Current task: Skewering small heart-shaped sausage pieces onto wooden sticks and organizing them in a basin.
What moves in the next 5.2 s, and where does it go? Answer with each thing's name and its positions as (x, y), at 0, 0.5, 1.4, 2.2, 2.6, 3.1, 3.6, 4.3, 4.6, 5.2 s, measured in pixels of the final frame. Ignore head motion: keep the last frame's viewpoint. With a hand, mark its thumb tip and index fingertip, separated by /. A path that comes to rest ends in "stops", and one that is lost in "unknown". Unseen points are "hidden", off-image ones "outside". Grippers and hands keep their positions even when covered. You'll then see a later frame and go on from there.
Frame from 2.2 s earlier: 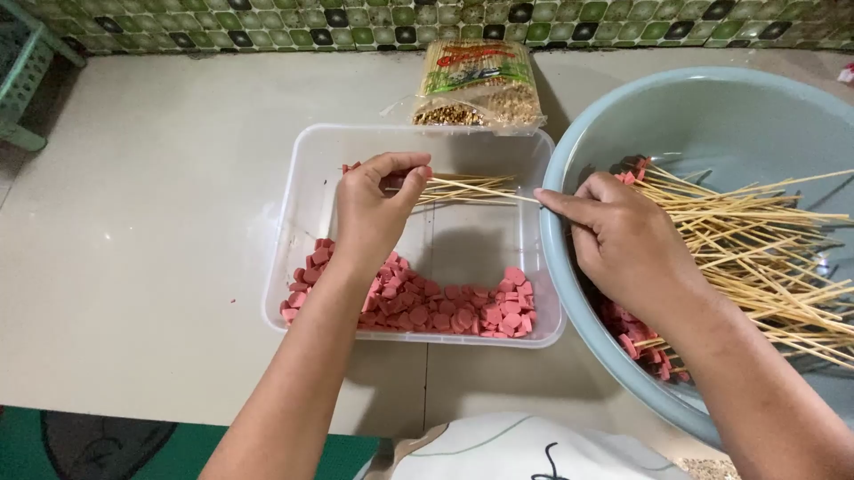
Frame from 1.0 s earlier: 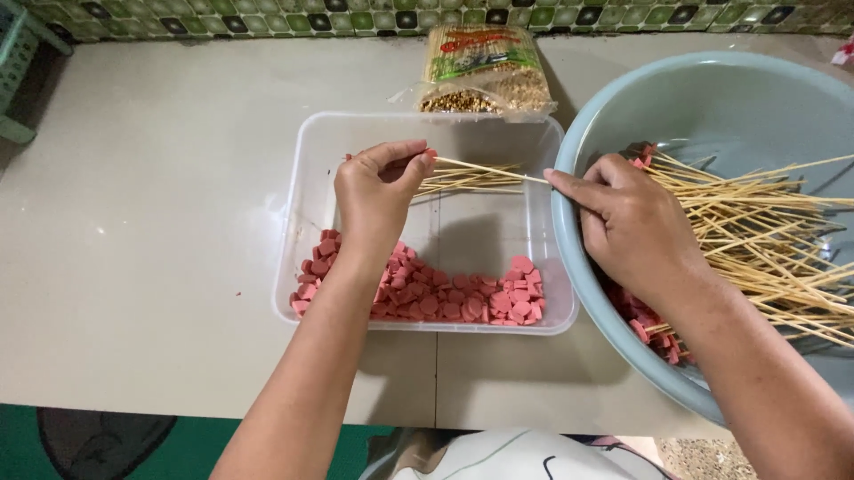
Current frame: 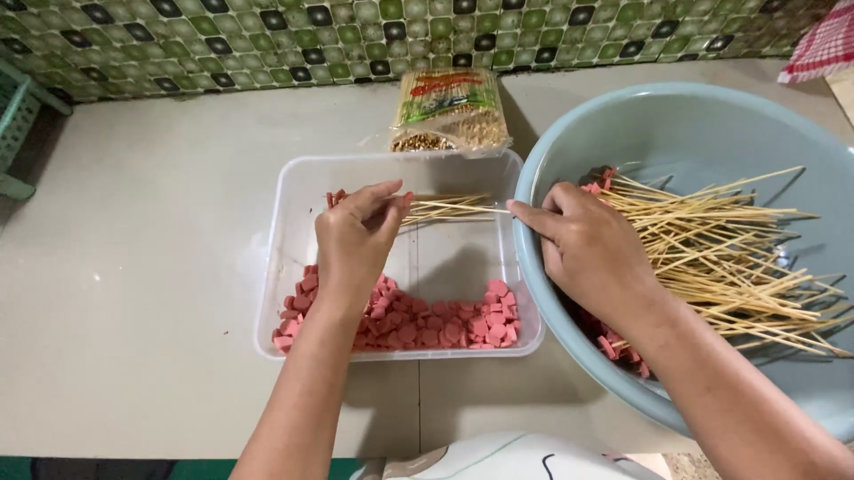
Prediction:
wooden skewer: (454, 205) (452, 206) (455, 211) (454, 207) (426, 206) (430, 211) hidden hidden hidden hidden
left hand: (399, 209)/(402, 184) (401, 200)/(377, 173) (409, 213)/(410, 194) (383, 225)/(393, 235) (361, 223)/(371, 220) (373, 225)/(381, 220) (453, 150)/(434, 145) (441, 141)/(428, 155) (439, 137)/(421, 155) (413, 149)/(426, 156)
right hand: (552, 225)/(514, 215) (560, 227)/(514, 201) (557, 228)/(510, 204) (539, 230)/(519, 197) (515, 258)/(504, 206) (512, 255)/(499, 216) stops

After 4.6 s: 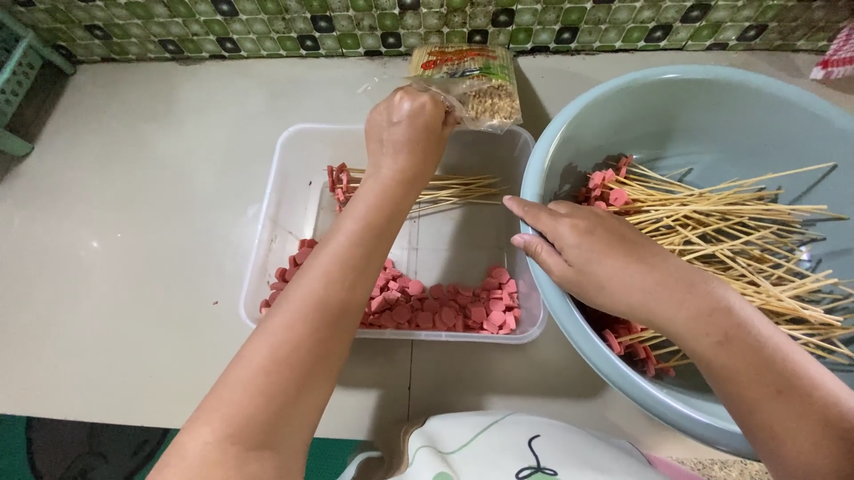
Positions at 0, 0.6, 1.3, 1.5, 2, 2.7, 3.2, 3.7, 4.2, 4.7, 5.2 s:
wooden skewer: hidden hidden hidden hidden hidden hidden (525, 172) (535, 199) (512, 199) (505, 215) (502, 214)
left hand: (450, 113)/(430, 132) (421, 127)/(435, 135) (438, 124)/(451, 127) (445, 116)/(456, 126) (436, 124)/(457, 127) (501, 143)/(498, 147) (555, 193)/(562, 216) (475, 239)/(466, 244) (447, 310)/(445, 291) (448, 311)/(449, 291) (421, 268)/(453, 260)
right hand: (519, 240)/(506, 199) (516, 240)/(504, 198) (516, 239)/(504, 199) (516, 241)/(504, 198) (517, 240)/(505, 200) (550, 192)/(532, 203) (548, 167)/(511, 148) (577, 229)/(536, 192) (582, 225)/(542, 215) (579, 226)/(545, 217) (575, 225)/(545, 214)

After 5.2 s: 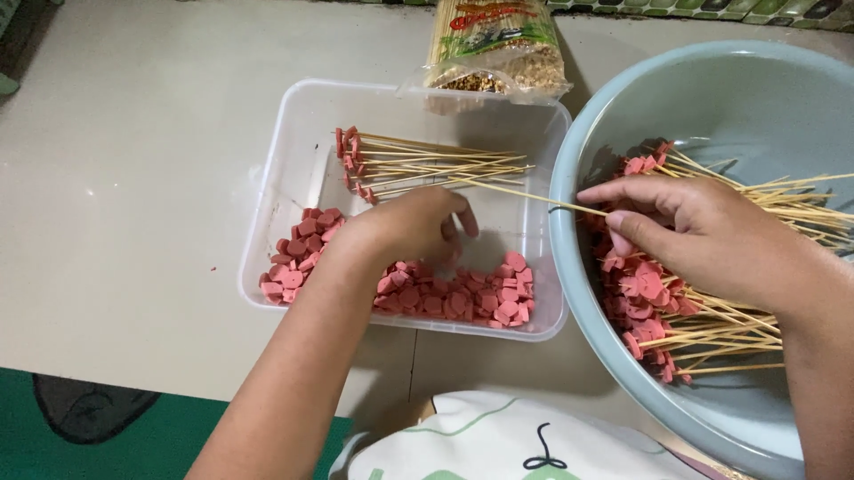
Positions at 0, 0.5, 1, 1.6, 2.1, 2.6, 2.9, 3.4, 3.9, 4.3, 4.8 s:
wooden skewer: (531, 196) (514, 170) (508, 158) (511, 158) (510, 156) (515, 157) (516, 157) (516, 160) (523, 164) (517, 165) (514, 164)
pink sausage piece: hidden (464, 157) (471, 144) (469, 142) (469, 136) (474, 143) (476, 142) (477, 144) (480, 149) (475, 153) (472, 152)
left hand: (434, 247)/(469, 240) (468, 154)/(467, 135) (467, 137)/(458, 119) (473, 136)/(456, 115) (473, 135)/(460, 116) (473, 139)/(475, 136) (471, 143)/(475, 137) (475, 148)/(477, 134) (479, 155)/(483, 144) (474, 156)/(478, 148) (470, 158)/(473, 146)
right hand: (614, 216)/(579, 200) (621, 214)/(568, 183) (651, 216)/(578, 177) (636, 222)/(573, 179) (633, 215)/(571, 176) (639, 213)/(575, 176) (636, 212)/(577, 174) (631, 211)/(573, 174) (637, 214)/(578, 175) (638, 208)/(574, 173) (632, 206)/(570, 171)

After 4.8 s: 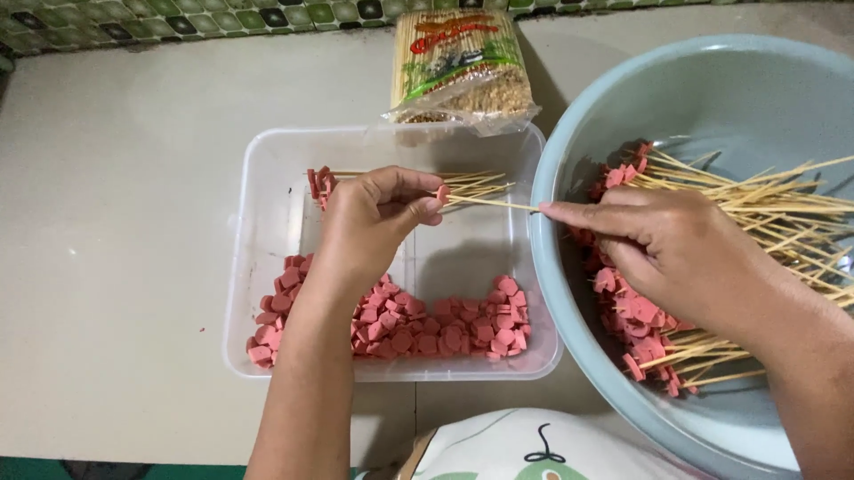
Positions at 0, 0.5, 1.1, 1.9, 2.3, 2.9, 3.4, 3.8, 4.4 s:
wooden skewer: (486, 203) (488, 197) (488, 197) (490, 195) (475, 204) (439, 183) (422, 195) (426, 189) hidden
left hand: (440, 202)/(442, 187) (439, 197)/(444, 182) (440, 194)/(446, 181) (441, 186)/(449, 176) (460, 210)/(470, 196) (341, 215)/(358, 224) (357, 227)/(354, 227) (337, 208)/(361, 195) (458, 132)/(445, 123)
right hand: (612, 233)/(544, 204) (614, 233)/(543, 199) (608, 234)/(540, 203) (613, 230)/(543, 197) (604, 231)/(540, 204) (595, 207)/(570, 155) (539, 266)/(510, 224) (544, 265)/(510, 223) (544, 253)/(502, 227)

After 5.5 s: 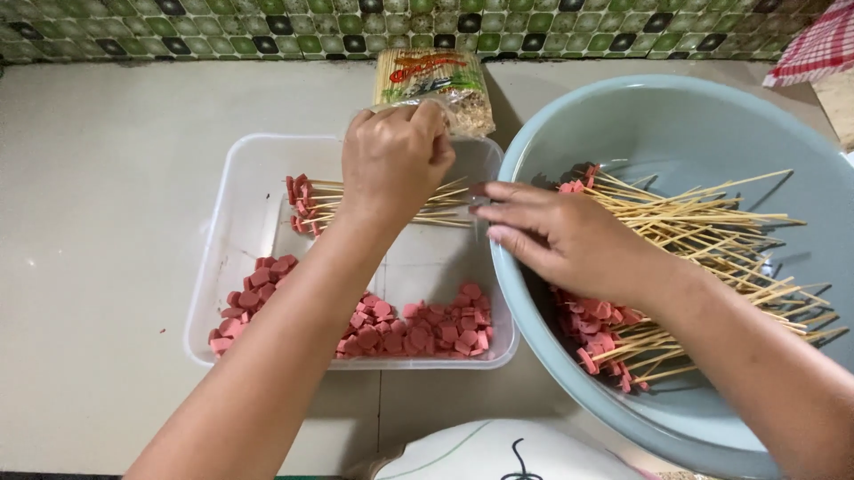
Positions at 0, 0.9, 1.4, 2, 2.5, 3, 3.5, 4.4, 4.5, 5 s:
wooden skewer: hidden (490, 169) (489, 170) (463, 226) (460, 218) (457, 216) (447, 199) (440, 190) (438, 189) (396, 221)
pink sausage piece: hidden hidden hidden hidden hidden hidden (407, 188) (405, 180) (402, 181) (361, 216)
left hand: (431, 131)/(434, 131) (467, 224)/(458, 217) (425, 281)/(432, 264) (444, 306)/(447, 302) (440, 320)/(448, 311) (420, 251)/(432, 259) (413, 192)/(419, 182) (406, 185)/(397, 159) (406, 188)/(400, 158) (359, 218)/(354, 161)
right hand: (494, 239)/(469, 214) (493, 175)/(469, 152) (543, 213)/(492, 173) (510, 240)/(473, 229) (511, 240)/(475, 224) (511, 240)/(472, 222) (533, 234)/(479, 196) (549, 223)/(480, 189) (547, 222)/(478, 187) (511, 256)/(438, 221)

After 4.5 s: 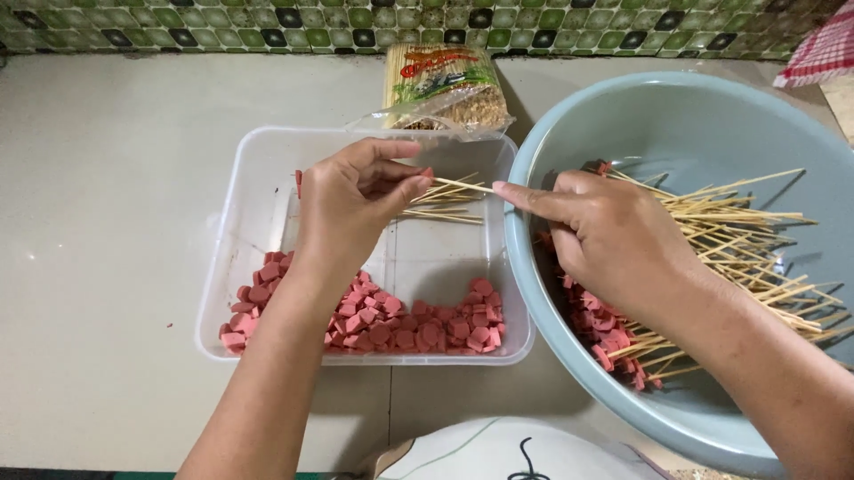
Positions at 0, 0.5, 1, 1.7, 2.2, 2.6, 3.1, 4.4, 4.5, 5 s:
wooden skewer: (460, 184) (419, 216) (374, 224) (381, 240) (397, 235) (378, 225) (352, 200) hidden hidden hidden
pink sausage piece: (426, 175) (383, 210) (355, 230) hidden hidden hidden hidden hidden hidden hidden
left hand: (430, 182)/(423, 152) (383, 212)/(376, 155) (358, 209)/(379, 206) (355, 241)/(372, 242) (375, 235)/(388, 240) (359, 228)/(367, 227) (301, 197)/(305, 197) (356, 129)/(291, 79) (347, 122)/(320, 86) (350, 114)/(345, 115)
right hand: (570, 219)/(500, 183) (534, 252)/(461, 216) (484, 263)/(425, 228) (475, 269)/(405, 236) (493, 273)/(425, 231) (465, 264)/(406, 218) (407, 236)/(376, 197) (421, 136)/(416, 133) (429, 137)/(438, 116) (469, 104)/(472, 95)

